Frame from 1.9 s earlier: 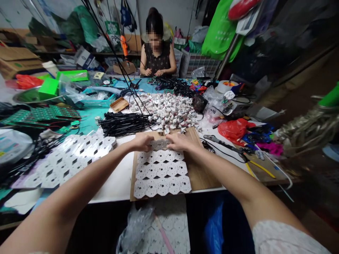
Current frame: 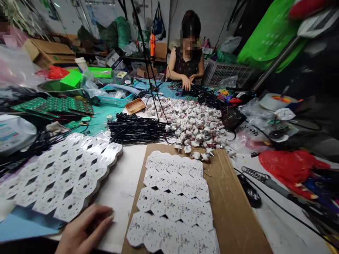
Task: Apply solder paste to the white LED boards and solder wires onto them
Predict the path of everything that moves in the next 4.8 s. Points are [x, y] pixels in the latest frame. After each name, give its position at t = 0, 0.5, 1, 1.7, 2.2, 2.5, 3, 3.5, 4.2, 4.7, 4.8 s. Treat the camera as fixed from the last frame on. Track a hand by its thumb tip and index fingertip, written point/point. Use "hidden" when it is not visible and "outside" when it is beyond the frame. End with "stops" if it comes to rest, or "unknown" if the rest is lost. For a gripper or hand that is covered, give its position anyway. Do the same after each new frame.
stack of white LED board strips: [173, 200] [173, 200] [173, 196] [174, 195] [176, 199] [175, 200] [173, 199] [175, 208] [179, 228] [190, 215] [185, 212]
left hand: [110, 221]/[110, 214] [113, 219]/[114, 211] [148, 190]/[144, 173] [159, 179]/[155, 160] [173, 194]/[167, 178] [172, 188]/[167, 175] [159, 185]/[167, 170] [160, 193]/[167, 176] outside/[161, 252] [164, 232]/[164, 208] [165, 216]/[167, 199]

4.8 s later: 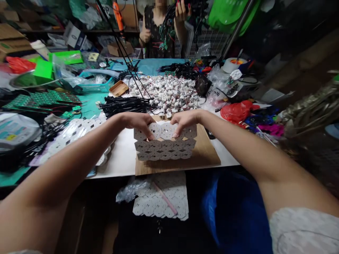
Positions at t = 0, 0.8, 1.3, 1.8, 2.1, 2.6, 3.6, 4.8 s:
stack of white LED board strips: [165, 140] [164, 143] [163, 145] [163, 145] [162, 145] [163, 147] [165, 153] [163, 143]
left hand: [153, 141]/[154, 138] [153, 132]/[151, 128] [155, 148]/[158, 136] [155, 148]/[158, 134] [152, 150]/[157, 142] [155, 151]/[155, 146] [155, 164]/[160, 160] [156, 148]/[155, 145]
right hand: [174, 138]/[174, 135] [169, 133]/[165, 125] [167, 147]/[168, 139] [168, 151]/[168, 137] [170, 152]/[171, 142] [172, 148]/[171, 145] [175, 161]/[170, 156] [169, 147]/[168, 142]

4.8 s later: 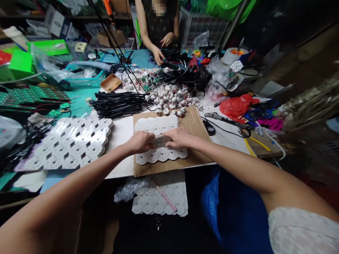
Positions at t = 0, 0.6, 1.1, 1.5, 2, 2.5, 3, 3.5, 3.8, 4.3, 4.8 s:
stack of white LED board strips: [160, 143] [160, 141] [160, 148] [159, 147] [160, 141] [159, 141] [160, 136] [160, 137] [161, 139] [154, 139] [189, 117]
left hand: [153, 148]/[152, 145] [150, 148]/[152, 148] [153, 167]/[153, 166] [153, 159]/[151, 157] [150, 137]/[150, 122] [142, 158]/[151, 153] [148, 151]/[146, 126] [160, 152]/[156, 134] [159, 150]/[151, 132] [143, 152]/[135, 137] [131, 157]/[126, 151]
right hand: [166, 146]/[165, 141] [170, 144]/[169, 145] [170, 164]/[169, 163] [168, 158]/[169, 154] [168, 137]/[168, 131] [178, 154]/[173, 148] [169, 140]/[166, 119] [151, 130]/[154, 121] [151, 134]/[155, 127] [161, 148]/[153, 134] [187, 131]/[183, 109]

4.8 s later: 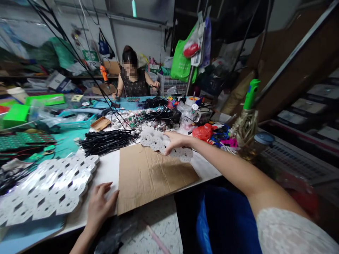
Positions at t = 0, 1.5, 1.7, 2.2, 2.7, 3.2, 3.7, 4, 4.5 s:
stack of white LED board strips: [165, 144] [190, 134] [195, 137] stops
white LED board panel: [151, 233] [151, 233] [151, 233] [151, 233] [151, 233] [150, 239] [155, 251] stops
pink toothbrush: [156, 238] [156, 238] [156, 238] [156, 238] [156, 238] [162, 223] [169, 244] [170, 243] [164, 227]
solder paste tin in clear plastic bag: [118, 236] [118, 236] [118, 236] [118, 236] [118, 236] [120, 235] [130, 239] [134, 231] [133, 239]
right hand: [165, 155]/[161, 138] [193, 139]/[187, 127] [192, 122]/[190, 117] [172, 199]/[171, 200] [151, 237]/[157, 233] [169, 230]/[172, 224] [181, 248]/[180, 243] [182, 248]/[181, 243] [176, 229]/[176, 233]

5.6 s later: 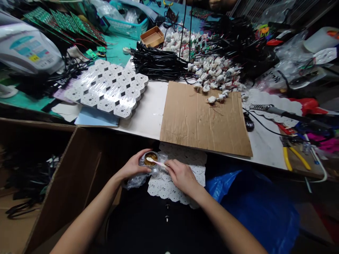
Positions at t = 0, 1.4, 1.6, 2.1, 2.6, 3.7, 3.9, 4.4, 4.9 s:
pink toothbrush: [159, 164] [182, 153] [180, 154] [197, 155] [207, 158] [195, 168] [192, 166] [179, 166] [169, 171]
solder paste tin in clear plastic bag: [150, 160] [139, 159] [139, 160] [138, 156] [138, 155] [138, 154] [138, 155] [136, 155] [140, 159]
left hand: [150, 169]/[151, 149] [142, 167]/[140, 151] [143, 168]/[140, 151] [142, 163]/[138, 150] [142, 163]/[138, 150] [143, 163]/[139, 150] [142, 163]/[139, 151] [140, 162]/[136, 150] [147, 153]/[144, 146]
right hand: [168, 167]/[165, 167] [187, 156]/[183, 155] [186, 157]/[183, 155] [200, 159]/[196, 157] [211, 161]/[207, 160] [201, 168]/[195, 166] [195, 166]/[190, 164] [183, 165]/[178, 163] [174, 171]/[170, 170]

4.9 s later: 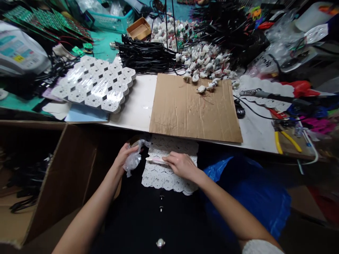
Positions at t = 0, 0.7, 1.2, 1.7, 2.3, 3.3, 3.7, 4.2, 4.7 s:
pink toothbrush: [159, 161] [172, 169] [188, 168] [199, 172] [198, 191] [186, 187] [174, 187] [164, 185] [167, 169]
solder paste tin in clear plastic bag: [133, 152] [140, 152] [141, 151] [142, 152] stops
left hand: [139, 147]/[137, 140] [148, 145]/[145, 133] stops
right hand: [167, 161]/[163, 161] [180, 170]/[176, 167] [196, 170]/[191, 168] [209, 175]/[202, 172] [209, 190]/[202, 190] [197, 186]/[191, 185] [187, 185]/[180, 185] [173, 182]/[168, 181] [178, 173]/[175, 173]

